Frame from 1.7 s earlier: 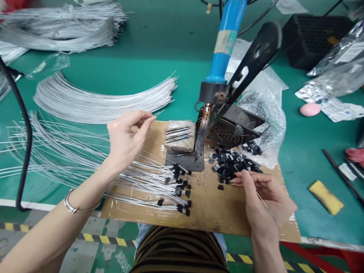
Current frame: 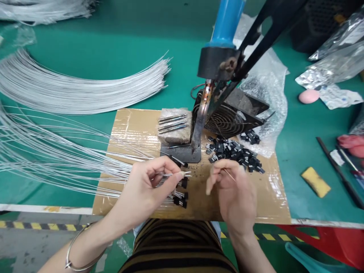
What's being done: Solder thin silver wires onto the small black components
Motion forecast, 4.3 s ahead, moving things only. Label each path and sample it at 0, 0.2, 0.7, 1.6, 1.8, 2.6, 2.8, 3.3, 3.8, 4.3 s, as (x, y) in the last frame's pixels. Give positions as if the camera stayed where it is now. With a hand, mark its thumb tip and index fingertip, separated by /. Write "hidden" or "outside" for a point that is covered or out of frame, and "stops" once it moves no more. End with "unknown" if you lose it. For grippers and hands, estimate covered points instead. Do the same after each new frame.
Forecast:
thin solder wire: (230, 175) (212, 176) (226, 195) (228, 192) (229, 193) (230, 194) (229, 193) (228, 196) (228, 195) (231, 190)
small bunch of silver wires: (166, 175) (168, 175) (171, 175) (173, 175) (173, 175) (174, 175) (172, 172) (173, 174) stops
left hand: (182, 172)/(180, 181) (182, 173)/(181, 180) (186, 175)/(184, 183) (185, 174)/(185, 181) (184, 173)/(186, 179) (184, 174)/(187, 176) (184, 170)/(185, 174) (184, 172)/(188, 175) (183, 173)/(188, 175) (184, 176)/(187, 181)
right hand: (237, 165)/(215, 172) (218, 166)/(196, 170) (194, 177)/(189, 175) (197, 174)/(193, 178) (197, 173)/(193, 175) (197, 172)/(195, 175) (201, 170)/(193, 169) (194, 174)/(192, 173) (196, 174)/(193, 174) (196, 174)/(194, 180)

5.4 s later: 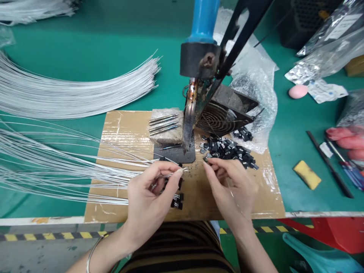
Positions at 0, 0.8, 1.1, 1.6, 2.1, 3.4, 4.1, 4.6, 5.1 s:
thin solder wire: (230, 190) (235, 190) (234, 189) (225, 192) (221, 191) (222, 190) stops
small bunch of silver wires: (166, 175) (164, 175) (164, 174) (164, 178) (165, 179) (164, 161) (163, 158) stops
small black component: (206, 160) (201, 171) (198, 171) (187, 174) (186, 175) (182, 158) (186, 154) stops
left hand: (177, 173)/(178, 173) (176, 171)/(177, 174) (177, 171)/(178, 172) (181, 175)/(180, 180) (182, 175)/(181, 181) (180, 158)/(177, 163) (180, 155)/(178, 159) stops
right hand: (206, 165)/(205, 161) (202, 171)/(203, 170) (199, 172)/(199, 169) (189, 171)/(188, 170) (188, 171)/(187, 170) (200, 167)/(206, 186) (195, 163)/(201, 177) stops

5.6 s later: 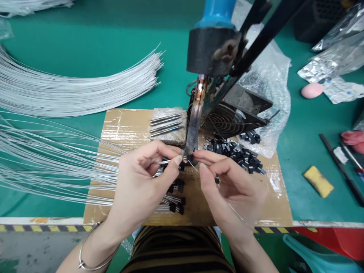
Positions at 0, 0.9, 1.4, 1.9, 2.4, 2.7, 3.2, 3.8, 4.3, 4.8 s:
right hand: (201, 169)/(203, 184) (197, 172)/(199, 184) (198, 172)/(198, 183) (198, 171)/(199, 181) (198, 171)/(198, 182) (198, 170)/(197, 180) (197, 171)/(197, 180) (196, 171)/(196, 177) (195, 170)/(195, 175) (194, 170)/(194, 174)

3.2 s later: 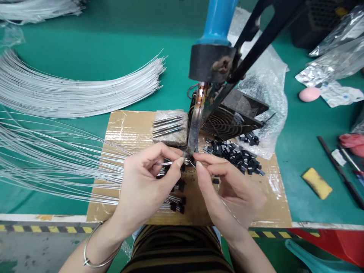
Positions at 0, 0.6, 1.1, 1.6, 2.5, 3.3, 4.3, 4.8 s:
thin solder wire: (225, 205) (225, 207) (225, 208) (225, 208) (238, 194) (261, 182) (259, 185) (260, 186)
small bunch of silver wires: hidden hidden hidden hidden hidden hidden (112, 79) (115, 91)
left hand: (183, 160)/(185, 164) (183, 161)/(184, 165) (182, 162)/(184, 166) (182, 162)/(184, 167) (179, 163)/(180, 168) (118, 123)/(118, 121) (107, 92)/(112, 94) (116, 99)/(114, 98)
right hand: (198, 171)/(198, 178) (196, 170)/(196, 175) (196, 170)/(195, 173) (195, 169)/(195, 173) (221, 160)/(221, 164) (285, 175)/(244, 166) (265, 169)/(239, 170) (264, 170)/(238, 171)

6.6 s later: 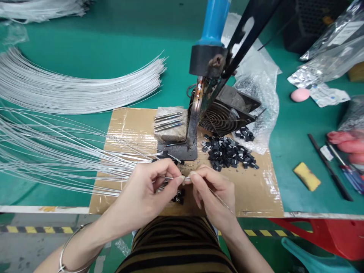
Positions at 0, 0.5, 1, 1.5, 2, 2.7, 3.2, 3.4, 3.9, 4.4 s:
thin solder wire: (219, 197) (221, 186) (219, 191) (224, 187) (220, 187) (220, 185) stops
left hand: (182, 176)/(180, 187) (178, 171)/(178, 179) (179, 171)/(180, 176) (180, 171)/(179, 178) (179, 170)/(179, 177) (181, 171)/(181, 179) (181, 172)/(180, 181) (181, 172)/(179, 179) (179, 170)/(181, 177) (180, 170)/(179, 175)
right hand: (192, 174)/(187, 187) (204, 166)/(189, 171) (189, 173)/(187, 179) (198, 168)/(190, 167) (191, 174)/(186, 171) (192, 171)/(188, 172) (193, 170)/(189, 175) (193, 169)/(189, 174) (193, 168)/(189, 171) (196, 166)/(188, 167)

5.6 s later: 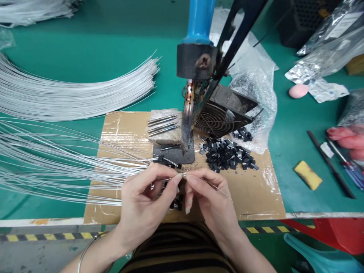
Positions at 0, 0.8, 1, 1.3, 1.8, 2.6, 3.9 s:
thin solder wire: (219, 190) (219, 187) (219, 187) (219, 187) (220, 188) (243, 181) (238, 202)
left hand: (175, 178)/(178, 183) (176, 177)/(179, 181) (176, 179)/(179, 182) (176, 178)/(178, 181) (177, 177)/(180, 180) (176, 170)/(177, 170) (174, 169)/(176, 170)
right hand: (189, 177)/(187, 180) (190, 175)/(187, 178) (190, 176)/(188, 181) (190, 175)/(188, 181) (191, 174)/(187, 178) (257, 169)/(221, 169) (207, 175)/(203, 173)

